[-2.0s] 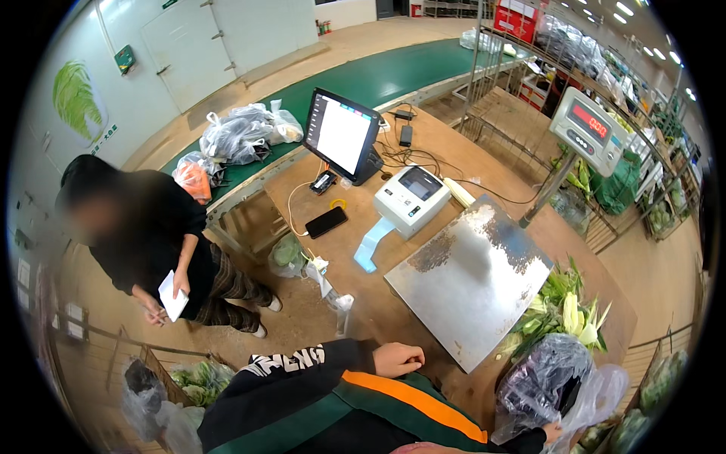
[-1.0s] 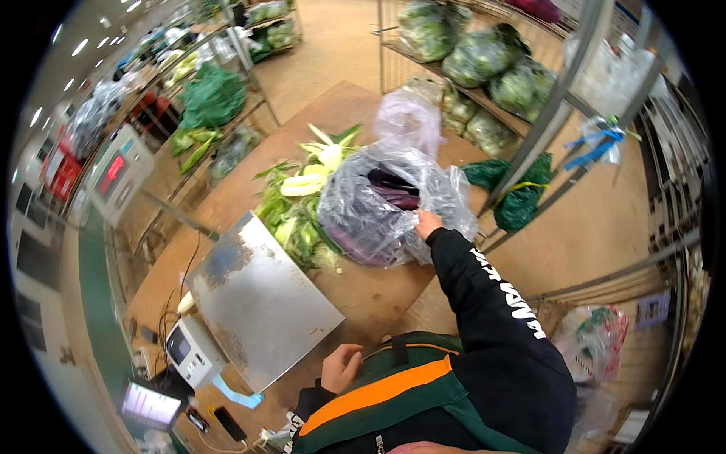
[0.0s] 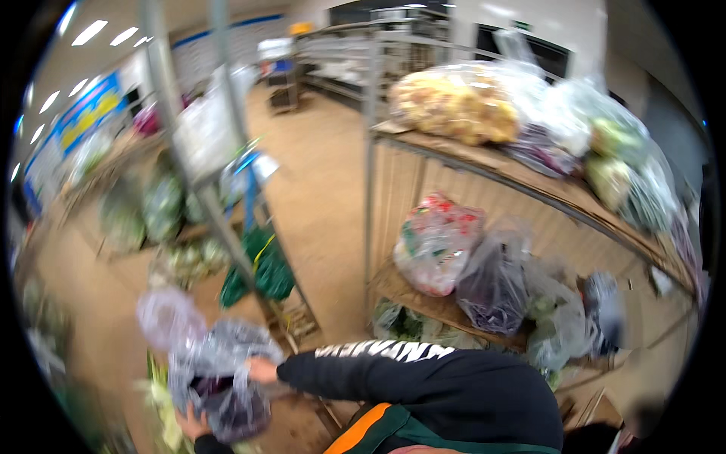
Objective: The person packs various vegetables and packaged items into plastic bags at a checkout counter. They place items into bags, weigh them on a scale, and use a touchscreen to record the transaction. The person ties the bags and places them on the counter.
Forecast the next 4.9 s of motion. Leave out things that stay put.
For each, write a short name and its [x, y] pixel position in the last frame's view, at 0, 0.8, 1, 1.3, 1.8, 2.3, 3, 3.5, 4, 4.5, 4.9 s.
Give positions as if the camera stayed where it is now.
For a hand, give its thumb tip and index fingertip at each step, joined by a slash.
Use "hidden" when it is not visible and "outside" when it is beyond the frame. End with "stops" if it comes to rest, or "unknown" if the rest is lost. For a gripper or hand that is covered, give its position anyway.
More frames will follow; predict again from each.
large clear bag of eggplants: [225, 384] [273, 321] [347, 337] [490, 312] [562, 364] [615, 381] hidden hidden [684, 245] stops
left hand: [203, 416]/[181, 399] [276, 332]/[268, 309] [330, 350]/[331, 320] [462, 396]/[495, 364] [465, 379]/[475, 367] [507, 398]/[544, 376] [608, 240]/[604, 212] [606, 242]/[594, 208] [593, 237]/[595, 221] [396, 262]/[399, 262] [323, 302]/[325, 299]
right hand: [245, 372]/[247, 371] [240, 367]/[228, 338] [277, 379]/[265, 356] [382, 376]/[375, 359] [560, 392]/[562, 382] unknown

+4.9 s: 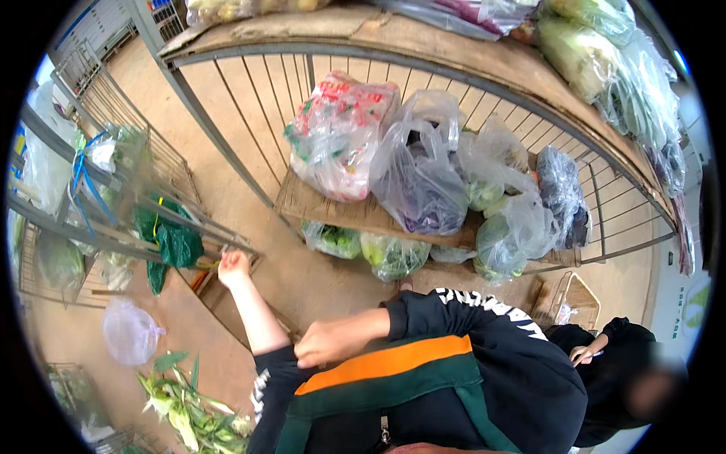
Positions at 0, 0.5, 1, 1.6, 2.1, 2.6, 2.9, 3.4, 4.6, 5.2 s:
translucent bag of purple vegetables: [420, 173] [445, 174] [422, 174] [402, 162] [402, 162] [402, 162] hidden hidden hidden hidden
red-printed plastic sack of wrapped cabbages: [338, 136] [338, 136] [338, 136] [334, 145] [309, 126] [321, 173] [321, 174] [285, 236] [160, 385] [142, 405]
left hand: [221, 256]/[221, 252] [456, 280]/[437, 286] [370, 296]/[368, 296] [324, 232]/[302, 217] [342, 176]/[341, 174] [335, 234]/[329, 223] [310, 212]/[293, 204] [292, 248]/[280, 242] [199, 371]/[193, 372] [219, 387]/[219, 391]
right hand: [304, 366]/[315, 356] [380, 180]/[382, 169] [449, 190]/[456, 189] [322, 159]/[321, 155] [330, 185]/[331, 189] [353, 114]/[360, 109] [350, 117]/[355, 108] [324, 151]/[327, 149] [117, 329]/[133, 316] [139, 387]/[133, 389]

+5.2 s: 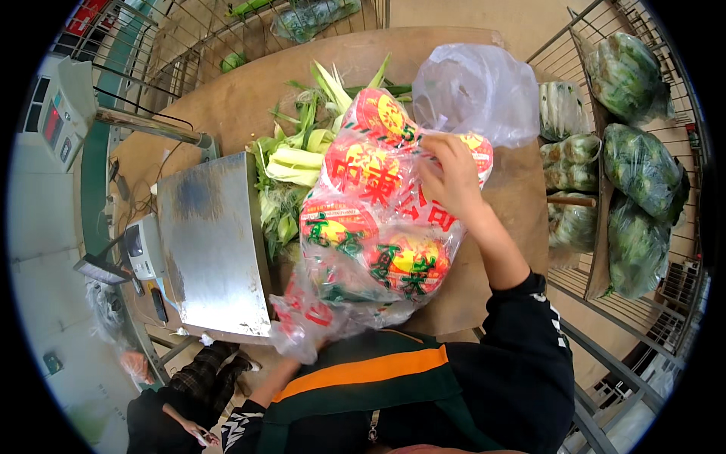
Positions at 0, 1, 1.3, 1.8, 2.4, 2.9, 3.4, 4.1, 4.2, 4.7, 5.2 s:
red-printed plastic sack of wrapped cabbages: [380, 210] [378, 221] [381, 218] [391, 214] [389, 207] [383, 205] [382, 210] [392, 197] [393, 199] [387, 207] [366, 238]
left hand: [347, 312]/[344, 292] [371, 236]/[361, 197] [369, 240]/[358, 202] [370, 243]/[360, 202] [369, 194]/[365, 147] [369, 195]/[365, 145] [372, 202]/[362, 145] [372, 216]/[339, 140] [369, 209]/[340, 141] [364, 248]/[323, 207] [309, 337]/[304, 315]
right hand: [419, 165]/[425, 149] [396, 201]/[395, 194] [413, 198]/[414, 192] [524, 57]/[526, 56] [409, 195]/[392, 189] [400, 215]/[394, 205] [412, 189]/[408, 182] [535, 120]/[538, 130] [545, 128]/[542, 139] [443, 247]/[455, 217] [352, 336]/[351, 317]

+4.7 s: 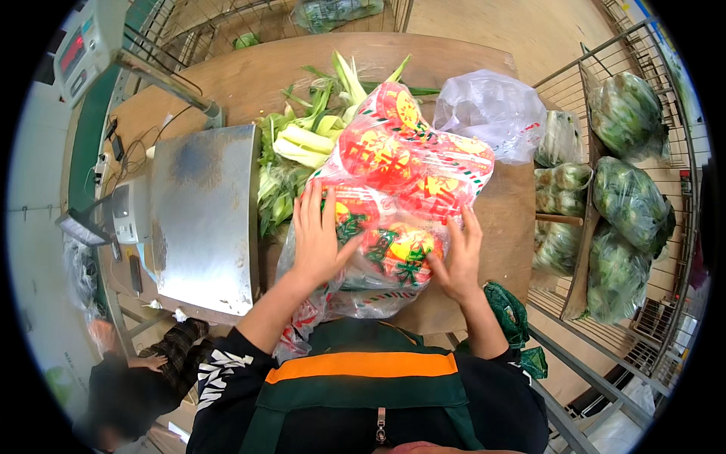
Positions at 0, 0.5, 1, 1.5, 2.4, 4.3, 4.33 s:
red-printed plastic sack of wrapped cabbages: [391, 199] [345, 258] [337, 295] [350, 295] [363, 263] [361, 246] [356, 253]
left hand: [362, 236]/[329, 189] [294, 322]/[291, 298] [271, 311]/[271, 303] [312, 310]/[321, 303] [331, 268]/[336, 242] [313, 288]/[311, 271] [310, 296]/[309, 281]
right hand: [439, 245]/[454, 217] [338, 324]/[342, 303] [438, 343]/[430, 331] [344, 321]/[351, 319] [354, 288]/[364, 264] [415, 330]/[416, 324] [404, 328]/[406, 322]

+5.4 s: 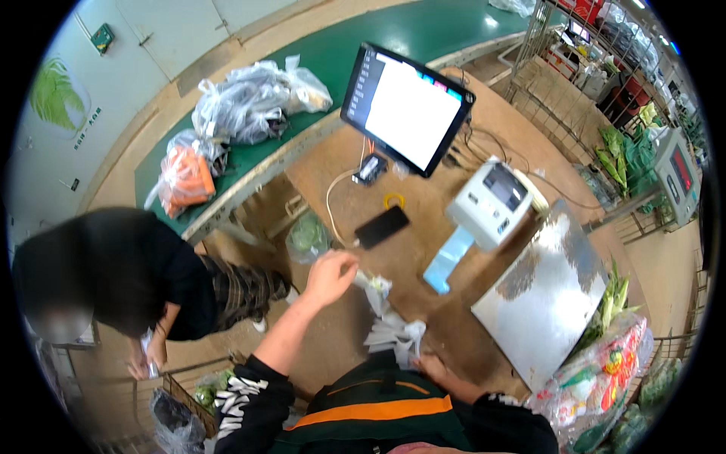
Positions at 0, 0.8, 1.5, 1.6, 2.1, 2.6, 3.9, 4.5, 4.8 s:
thin white plastic carrier bag: [399, 338] [414, 343] [436, 242] [422, 179] [398, 198] [375, 180] [418, 193] [416, 200] [440, 224]
left hand: [356, 268]/[356, 264] [375, 107]/[368, 76] [415, 225]/[429, 213] [408, 190]/[411, 182] [386, 199]/[390, 201] [374, 186]/[378, 197] [375, 197]/[380, 179] [383, 239]/[389, 221] [352, 203]/[359, 193]
right hand: [410, 363]/[412, 362] [430, 345]/[428, 345] [438, 203]/[439, 203] [439, 151]/[443, 153] [432, 149]/[439, 156] [378, 212]/[392, 201] [453, 210]/[452, 194] [441, 196]/[469, 180] [453, 253]/[464, 239]

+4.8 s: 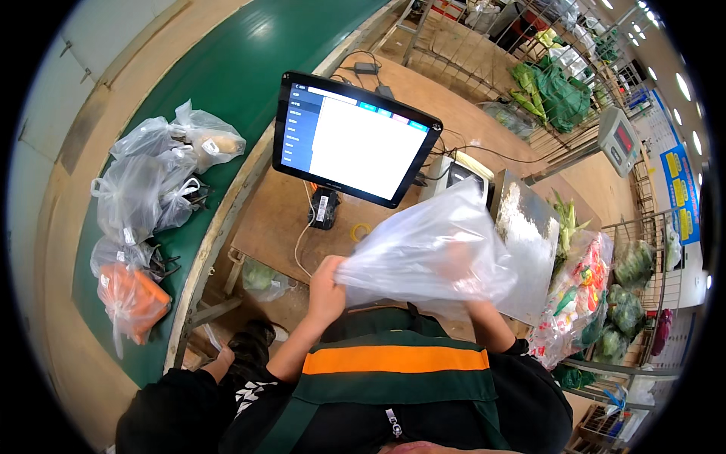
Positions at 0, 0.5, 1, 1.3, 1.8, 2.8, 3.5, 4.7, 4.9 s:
thin white plastic carrier bag: [429, 252] [407, 268] [417, 274] [450, 267] [550, 256] [544, 287] [559, 281] [533, 266] [535, 267]
cabbage in red and yellow printed wrapper: hidden hidden hidden hidden [580, 327] [585, 305] [543, 299] [546, 269] [546, 269]
left hand: [347, 274]/[349, 261] [364, 281]/[361, 266] [373, 285]/[372, 271] [424, 302]/[424, 284] [522, 268]/[521, 258] [516, 295]/[514, 275] [539, 299]/[547, 285] [513, 291]/[511, 279] [516, 290]/[514, 279]
right hand: [441, 263]/[444, 246] [385, 205]/[397, 172] [382, 223]/[390, 196] [447, 306]/[458, 286] [577, 299]/[582, 297] [591, 306]/[588, 300] [557, 293]/[543, 275] [553, 305]/[565, 287] [555, 314]/[571, 300]

